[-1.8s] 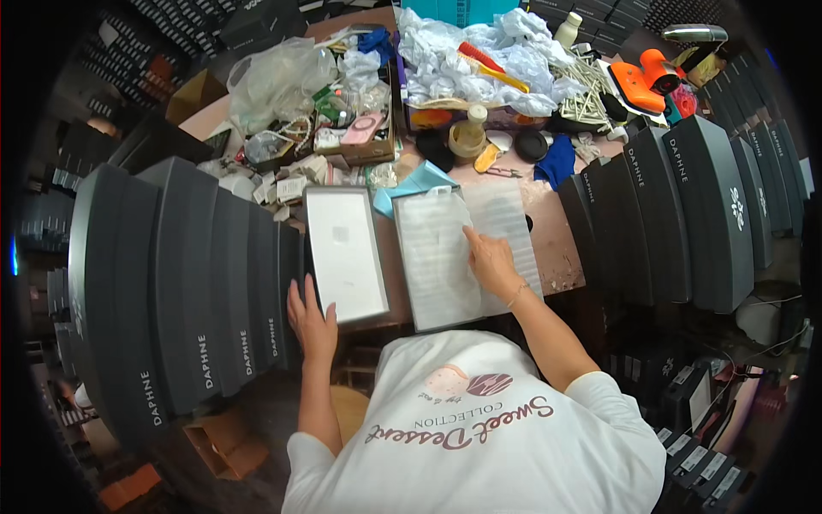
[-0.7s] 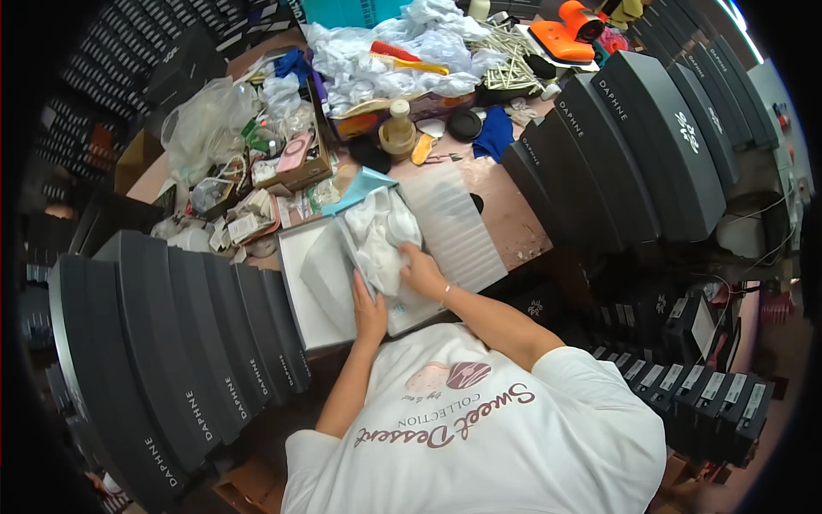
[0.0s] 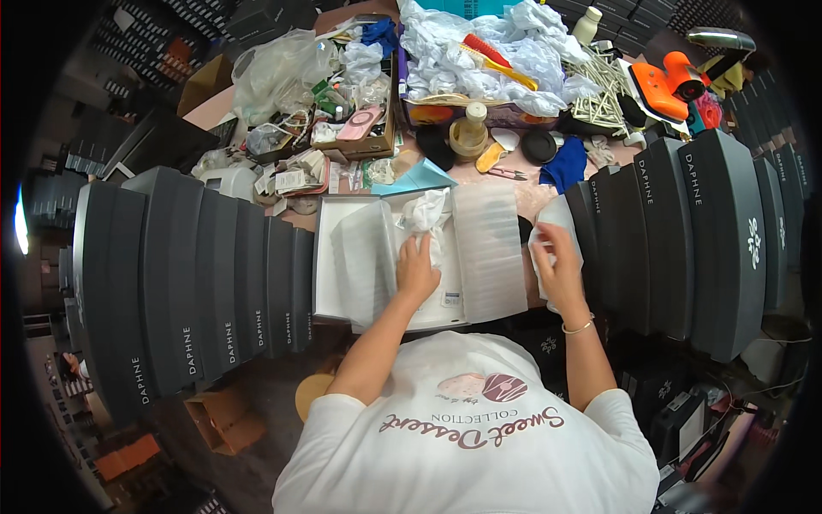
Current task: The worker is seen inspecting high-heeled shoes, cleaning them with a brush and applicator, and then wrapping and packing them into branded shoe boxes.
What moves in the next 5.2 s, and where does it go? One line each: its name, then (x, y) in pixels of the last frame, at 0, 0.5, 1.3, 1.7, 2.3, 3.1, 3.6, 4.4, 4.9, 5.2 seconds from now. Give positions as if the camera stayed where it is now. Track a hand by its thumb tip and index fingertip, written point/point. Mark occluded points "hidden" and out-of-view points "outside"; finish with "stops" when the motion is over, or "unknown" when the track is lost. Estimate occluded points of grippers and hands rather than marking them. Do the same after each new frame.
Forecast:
cream high-heeled sandal: (555, 244) (552, 260) (552, 260) (552, 260) (552, 260) (552, 260) (556, 253) (407, 251) (413, 271) (523, 222)
cream high-heeled sandal: (421, 234) (412, 255) (422, 271) (374, 256) (396, 260) (395, 271) (343, 241) (358, 234) stops
white translucent shoe bag: (555, 242) (554, 258) (554, 258) (554, 258) (554, 258) (554, 258) (556, 253) (405, 253) (406, 270) (432, 236)
white translucent shoe bag: (421, 229) (409, 259) (417, 272) (334, 296) (316, 237) stops
left hand: (436, 267)/(426, 235) (395, 296)/(409, 280) (365, 284)/(380, 282) (321, 317)/(325, 312) (343, 259)/(376, 237) (402, 302)/(381, 246) (334, 240)/(340, 230) (327, 235)/(366, 216) (306, 217)/(335, 200) (427, 270)/(436, 272)
right hand: (531, 249)/(535, 226) (418, 265)/(423, 260) (461, 235)/(469, 224) (416, 170)/(415, 173) (450, 276)/(443, 259) (391, 281)/(402, 255) (549, 265)/(579, 242) (462, 290)/(452, 281) (492, 267)/(478, 258) (574, 253)/(557, 246)

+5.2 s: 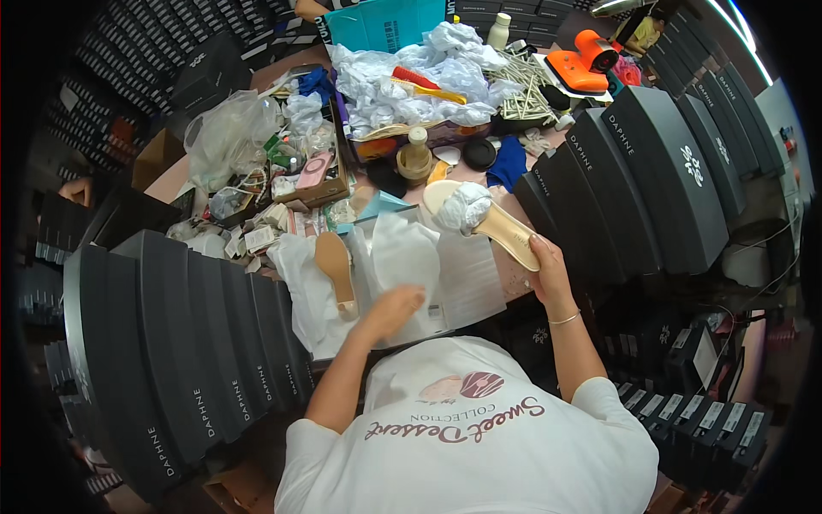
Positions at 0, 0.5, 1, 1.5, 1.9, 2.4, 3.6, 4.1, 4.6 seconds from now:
cream high-heeled sandal: (482, 221) (405, 280) (414, 285) (406, 292) (399, 286) (401, 283) (404, 275) (412, 263) (424, 280)
cream high-heeled sandal: (337, 272) (337, 272) (337, 272) (337, 272) (337, 272) (337, 272) (329, 285) (326, 281) (363, 301)
white translucent shoe bag: (405, 257) (387, 248) stops
left hand: (408, 289)/(415, 291) (383, 273)/(420, 261) (383, 268)/(405, 260) (378, 273)/(393, 264) (381, 273)/(390, 261) (412, 296)/(408, 274) (354, 303)/(333, 289) (344, 298)/(316, 281) (378, 315)/(396, 307)
right hand: (534, 236)/(517, 235) (409, 308)/(415, 275) (447, 253)/(413, 261) (442, 268)/(413, 278) (445, 270)/(430, 275) (427, 302)/(420, 287) (399, 301)/(413, 280) (420, 293)/(419, 268) (446, 285)/(420, 273)

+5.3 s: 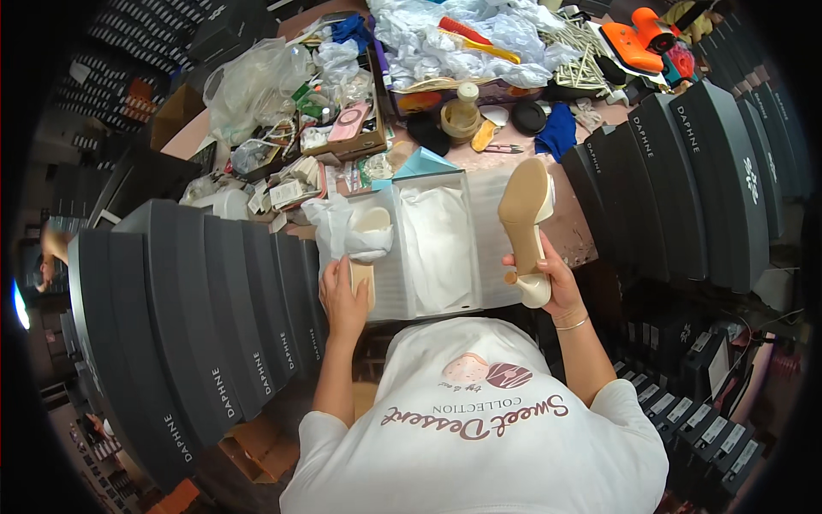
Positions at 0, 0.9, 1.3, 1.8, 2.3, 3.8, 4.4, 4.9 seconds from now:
cream high-heeled sandal: (527, 229) (462, 320) (415, 329) (454, 302) (452, 292) (479, 308) (515, 265) (569, 241)
cream high-heeled sandal: (367, 252) hidden hidden (368, 278) (368, 278) (368, 278) (368, 278) (374, 249)
white translucent shoe bag: (435, 247) (438, 203) (420, 230) (433, 242) (442, 239) (468, 248) (522, 268) (571, 247)
left hand: (353, 272)/(341, 254) (362, 188)/(361, 163) (347, 224)/(341, 208) (377, 253)/(386, 224) (380, 248)/(387, 234) (457, 248)/(460, 243) (504, 370)/(528, 372) (389, 279)/(383, 264)
right hand: (538, 262)/(518, 227) (476, 341)/(425, 286) (429, 344)/(397, 310) (452, 311)/(442, 277) (444, 283)/(433, 281) (505, 325)/(481, 290) (504, 276)/(492, 255) (549, 232)/(549, 230)

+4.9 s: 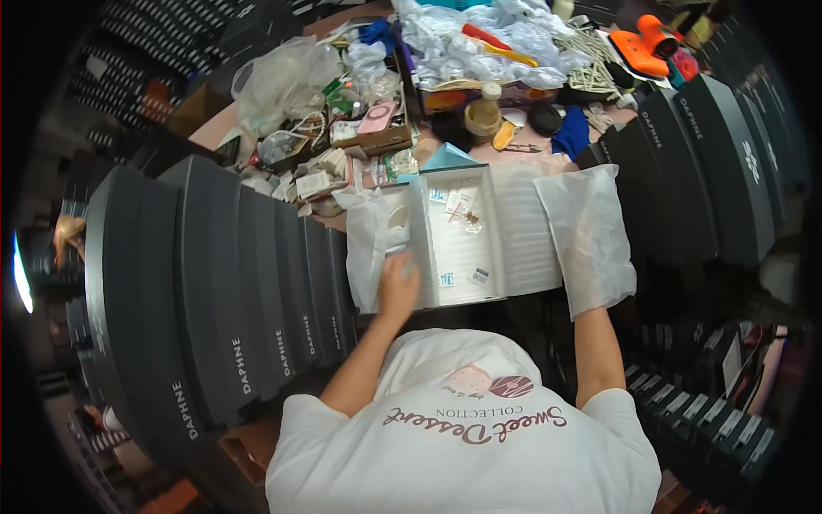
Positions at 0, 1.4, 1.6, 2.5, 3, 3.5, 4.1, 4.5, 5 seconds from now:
cream high-heeled sandal: (584, 231) (575, 215) (575, 215) (575, 215) (575, 215) (575, 215) (575, 215) (575, 215) (581, 210)
cream high-heeled sandal: (398, 242) (512, 253) (498, 269) (456, 258) (507, 252) (478, 241) (446, 241) (474, 255) hidden
white translucent shoe bag: (587, 238) (575, 214) (575, 214) (575, 214) (575, 214) (575, 214) (575, 214) (575, 214) (580, 207)
white translucent shoe bag: (366, 244) (366, 244) (366, 244) (423, 225) (512, 249) (482, 243) (445, 238) (474, 255) hidden
left hand: (412, 270)/(407, 256) (408, 236)/(406, 225) (360, 181)/(351, 168) (408, 239)/(406, 229) (504, 331)/(515, 314) (444, 238)/(441, 227) (413, 306)/(420, 309) (423, 305)/(426, 299) (461, 257)/(462, 235)
right hand: (566, 225)/(565, 222) (517, 282)/(503, 257) (516, 309)/(499, 269) (493, 258)/(454, 255) (505, 226)/(486, 210) (461, 259)/(460, 240) (446, 255)/(459, 235) (526, 246)/(536, 209) (612, 189)/(608, 172)

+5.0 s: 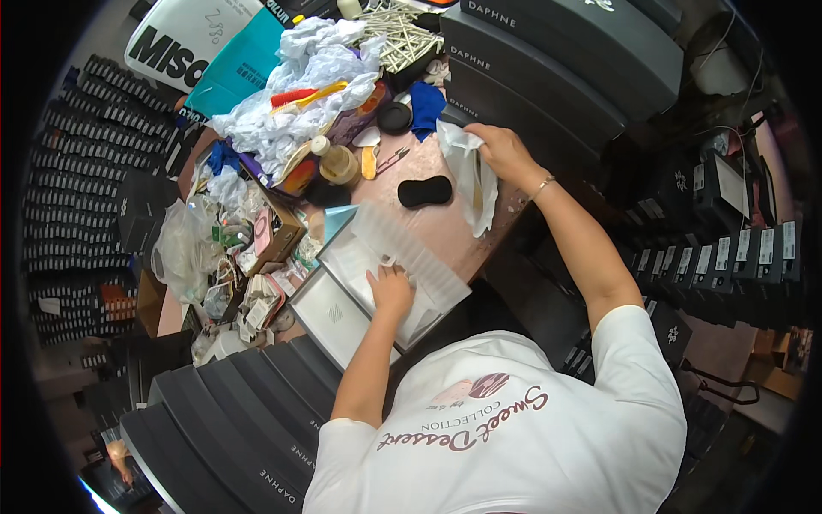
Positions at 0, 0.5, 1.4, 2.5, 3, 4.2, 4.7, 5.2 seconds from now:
dark gray shoe box base with white interior: (383, 276) (383, 276) (383, 276) (367, 272) (359, 287) (554, 355) (601, 396) (568, 405)
dark gray shoe box lid with white logo: (334, 316) (334, 316) (334, 316) (356, 267) (362, 281) (582, 350) (620, 400) (588, 408)
white ribbed foam liner sheet: (405, 270) (403, 248) (403, 248) hidden hidden hidden hidden hidden
cream high-heeled sandal: (471, 180) (370, 311) (389, 260) hidden hidden hidden hidden hidden
white translucent shoe bag: (469, 177) (374, 317) (389, 260) hidden hidden hidden hidden hidden
left hand: (408, 287)/(398, 268) (395, 318)/(399, 296) (395, 268)/(369, 257) (361, 337)/(370, 323) (336, 306)/(339, 306) (483, 352)/(482, 346) (464, 347)/(458, 347) (449, 364)/(444, 364)
right hand: (482, 141)/(468, 129) (396, 413)/(380, 418) (422, 292)/(404, 270) (404, 248)/(388, 243) (377, 273)/(390, 263) (569, 379)/(555, 369) (611, 418)/(601, 410) (578, 425)/(566, 417)

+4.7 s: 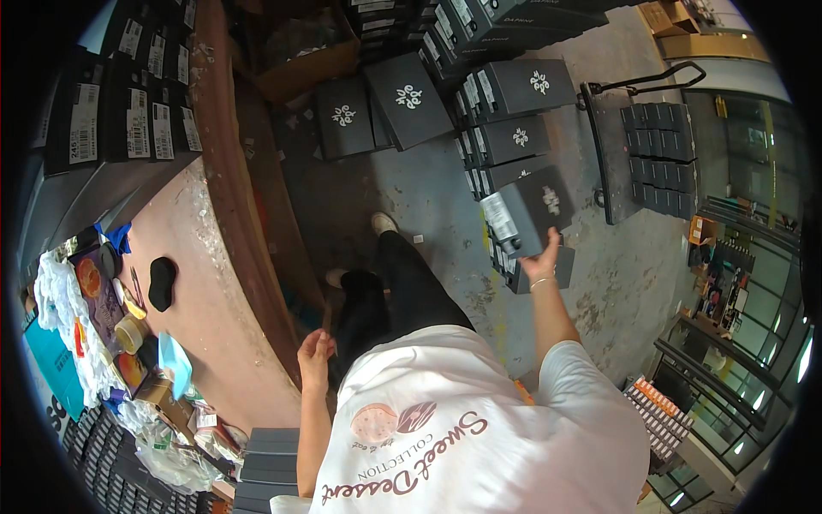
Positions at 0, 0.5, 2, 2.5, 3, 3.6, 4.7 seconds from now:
dark gray shoe box base with white interior: (518, 216) (496, 249) (509, 180) (517, 182) (521, 181) hidden hidden
dark gray shoe box lid with white logo: (542, 206) (519, 237) (527, 179) (529, 179) (535, 178) hidden hidden
left hand: (324, 334)/(326, 331) (343, 344)/(344, 343) (366, 357)/(350, 355) (363, 353)/(348, 348) (356, 347)/(349, 345) (324, 427)/(312, 422) outside/(240, 508)
right hand: (552, 226)/(536, 224) (529, 255)/(511, 255) (491, 225)/(509, 223) (497, 205)/(521, 181) (462, 216)/(464, 202) (318, 385)/(311, 382) (167, 457)/(191, 452)

